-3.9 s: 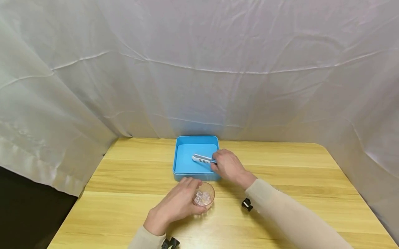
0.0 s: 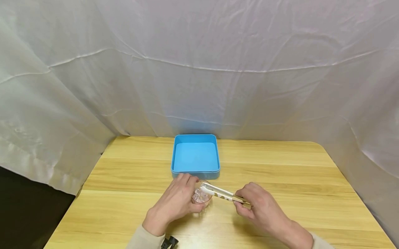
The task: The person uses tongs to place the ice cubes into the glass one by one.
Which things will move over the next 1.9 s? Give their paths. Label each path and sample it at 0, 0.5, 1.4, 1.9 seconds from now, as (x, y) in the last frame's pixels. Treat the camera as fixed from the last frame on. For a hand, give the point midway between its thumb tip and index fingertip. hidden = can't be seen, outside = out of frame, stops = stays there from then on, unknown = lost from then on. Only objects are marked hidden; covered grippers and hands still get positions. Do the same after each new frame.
white-tipped metal tongs: (227, 196) (227, 197) (248, 177) (263, 173)
right hand: (236, 200) (236, 202) (255, 184) (270, 178)

